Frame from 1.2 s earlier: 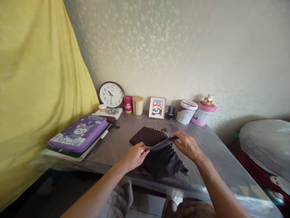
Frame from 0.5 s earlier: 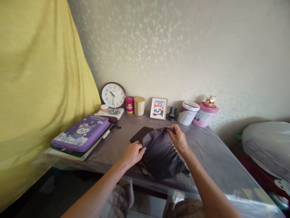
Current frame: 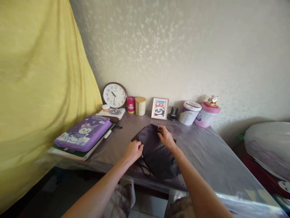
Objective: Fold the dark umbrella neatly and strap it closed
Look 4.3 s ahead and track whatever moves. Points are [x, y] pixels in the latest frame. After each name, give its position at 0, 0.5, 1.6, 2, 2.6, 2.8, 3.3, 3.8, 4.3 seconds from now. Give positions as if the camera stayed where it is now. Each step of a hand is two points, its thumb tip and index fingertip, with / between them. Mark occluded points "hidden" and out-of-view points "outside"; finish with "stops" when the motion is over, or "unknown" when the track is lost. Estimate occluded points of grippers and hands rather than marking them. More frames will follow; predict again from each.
left hand: [142, 145]/[141, 149] [141, 145]/[140, 149] [151, 153]/[151, 153] [155, 155]/[157, 154] [151, 148]/[152, 151] [148, 145]/[145, 151] [142, 141]/[140, 145] [140, 142]/[139, 142] [144, 148]/[145, 148]
right hand: [159, 134]/[158, 128] [150, 141]/[149, 140] [167, 168]/[165, 170] [164, 154]/[162, 154] [177, 135]/[175, 135] [171, 130]/[170, 130] [158, 132]/[159, 126] [152, 140]/[151, 138] [161, 158]/[161, 158]

